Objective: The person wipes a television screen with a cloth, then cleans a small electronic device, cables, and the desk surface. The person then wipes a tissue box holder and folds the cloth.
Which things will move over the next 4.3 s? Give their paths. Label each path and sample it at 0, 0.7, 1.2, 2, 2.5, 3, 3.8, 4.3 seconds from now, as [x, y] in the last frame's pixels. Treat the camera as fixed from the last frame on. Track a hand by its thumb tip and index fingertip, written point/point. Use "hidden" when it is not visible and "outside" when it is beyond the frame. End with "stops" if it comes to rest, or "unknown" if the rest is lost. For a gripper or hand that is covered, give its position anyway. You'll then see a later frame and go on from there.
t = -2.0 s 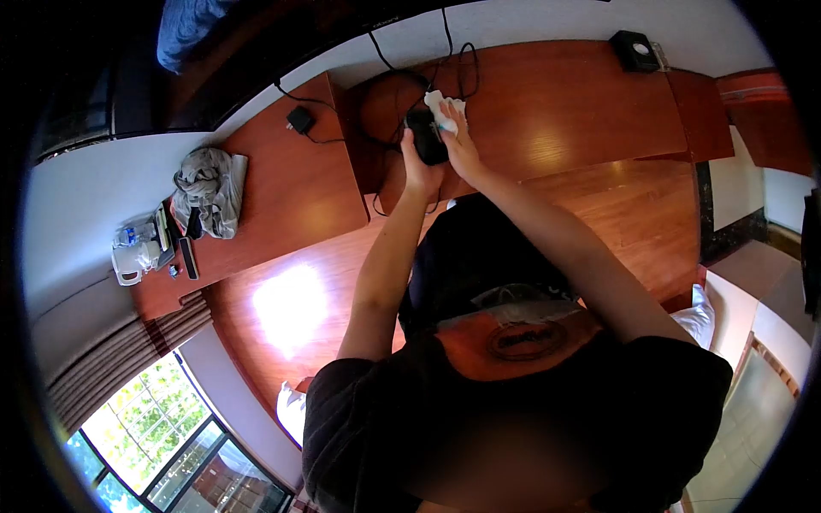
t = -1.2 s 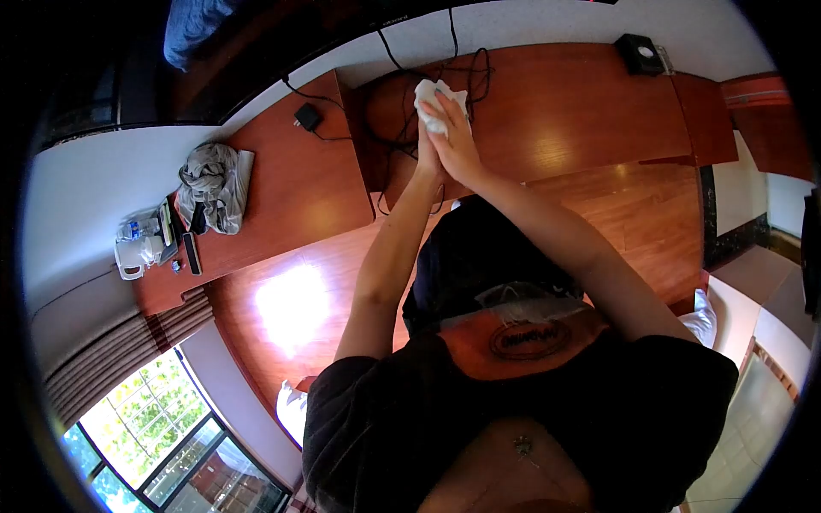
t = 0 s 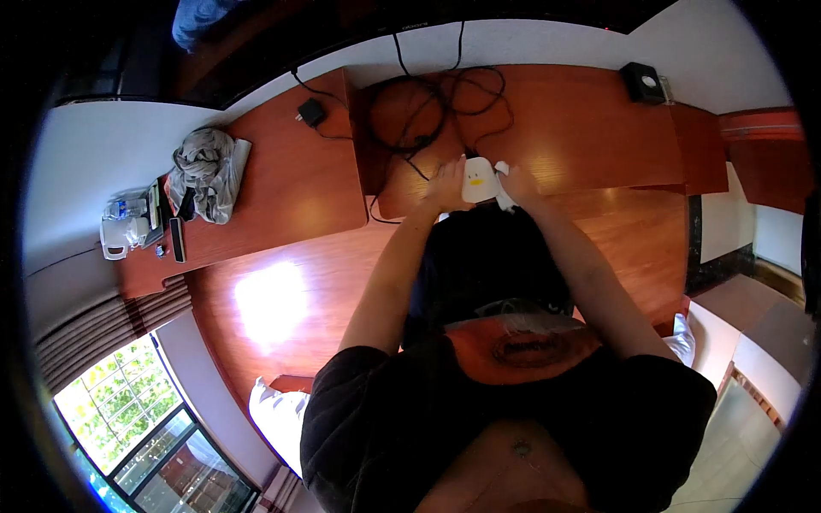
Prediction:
white cleaning cloth: [503, 187] [559, 153] [528, 174] [623, 137] [567, 174] [623, 220] [631, 218] [679, 223]
small white set-top box with black underside: [478, 180] [469, 168] stops
left hand: [471, 205]/[462, 155] [473, 184]/[473, 163] [517, 186]/[519, 173] [550, 186]/[544, 178] [531, 207]/[527, 201] [545, 204]/[537, 200] [623, 211]/[618, 198] [673, 224]/[670, 214]
right hand: [499, 174]/[509, 177] [548, 166]/[565, 147] [534, 199]/[524, 178] [614, 150]/[618, 133] [570, 194]/[559, 179] [631, 212]/[634, 213] [648, 214]/[636, 206] [688, 222]/[678, 215]

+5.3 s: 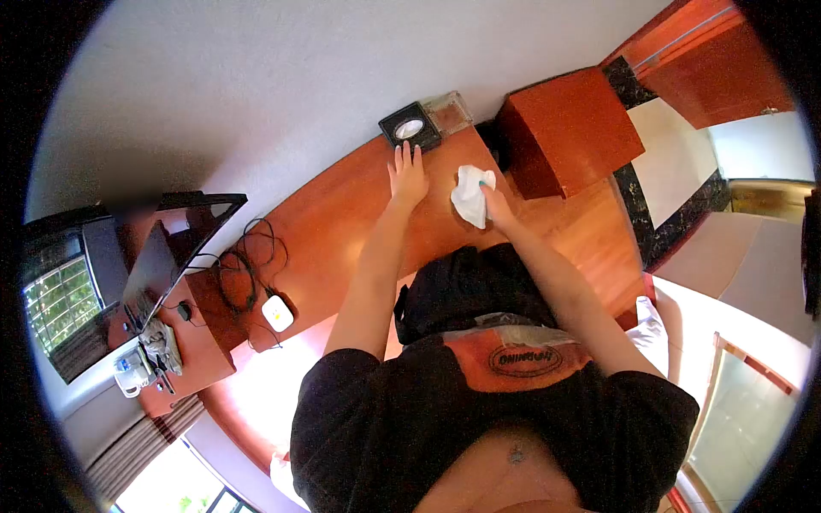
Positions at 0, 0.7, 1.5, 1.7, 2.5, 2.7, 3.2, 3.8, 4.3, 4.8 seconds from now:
white cleaning cloth: [471, 195] [428, 160] [429, 164] [445, 161] [391, 131] [410, 120] [468, 156] [497, 175] [485, 215] [531, 232]
left hand: [423, 175]/[416, 147] [412, 190]/[397, 163] [409, 181]/[387, 160] [410, 182]/[387, 161] [406, 186]/[389, 163] [406, 180]/[385, 158] [410, 156]/[386, 148] [406, 175]/[391, 164] [438, 234]/[435, 214] [512, 248]/[518, 223]
right hand: [480, 186]/[476, 183] [429, 180]/[428, 157] [435, 184]/[419, 169] [442, 172]/[438, 163] [395, 157]/[379, 138] [412, 140]/[401, 121] [474, 149]/[469, 136] [499, 189]/[495, 171] [492, 244]/[477, 230] [535, 240]/[530, 231]

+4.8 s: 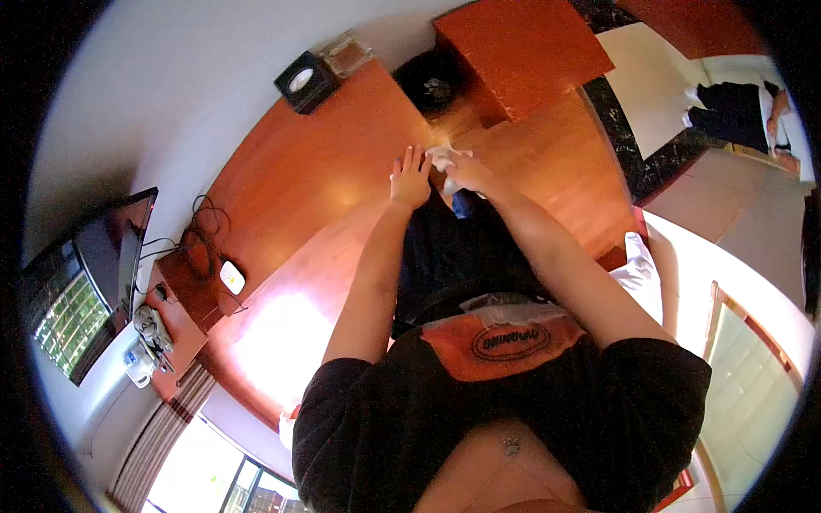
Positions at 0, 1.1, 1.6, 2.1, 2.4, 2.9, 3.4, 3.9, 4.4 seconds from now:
white cleaning cloth: [445, 162] [534, 107] [557, 77] [586, 93] [623, 105] [693, 134] [720, 125] [746, 101] [758, 102]
left hand: [425, 182]/[427, 153] [535, 95]/[532, 87] [546, 61]/[552, 50] [583, 80]/[589, 76] [622, 92]/[625, 90] [695, 120]/[698, 123] [720, 113]/[722, 117] [743, 96]/[743, 93] [758, 96]/[757, 94]
right hand: [448, 170]/[446, 161] [545, 111]/[550, 102] [566, 74]/[564, 76] [592, 91]/[591, 92] [628, 103]/[626, 103] [694, 142]/[694, 139] [722, 129]/[721, 127] [747, 103]/[747, 103] [761, 108]/[759, 108]

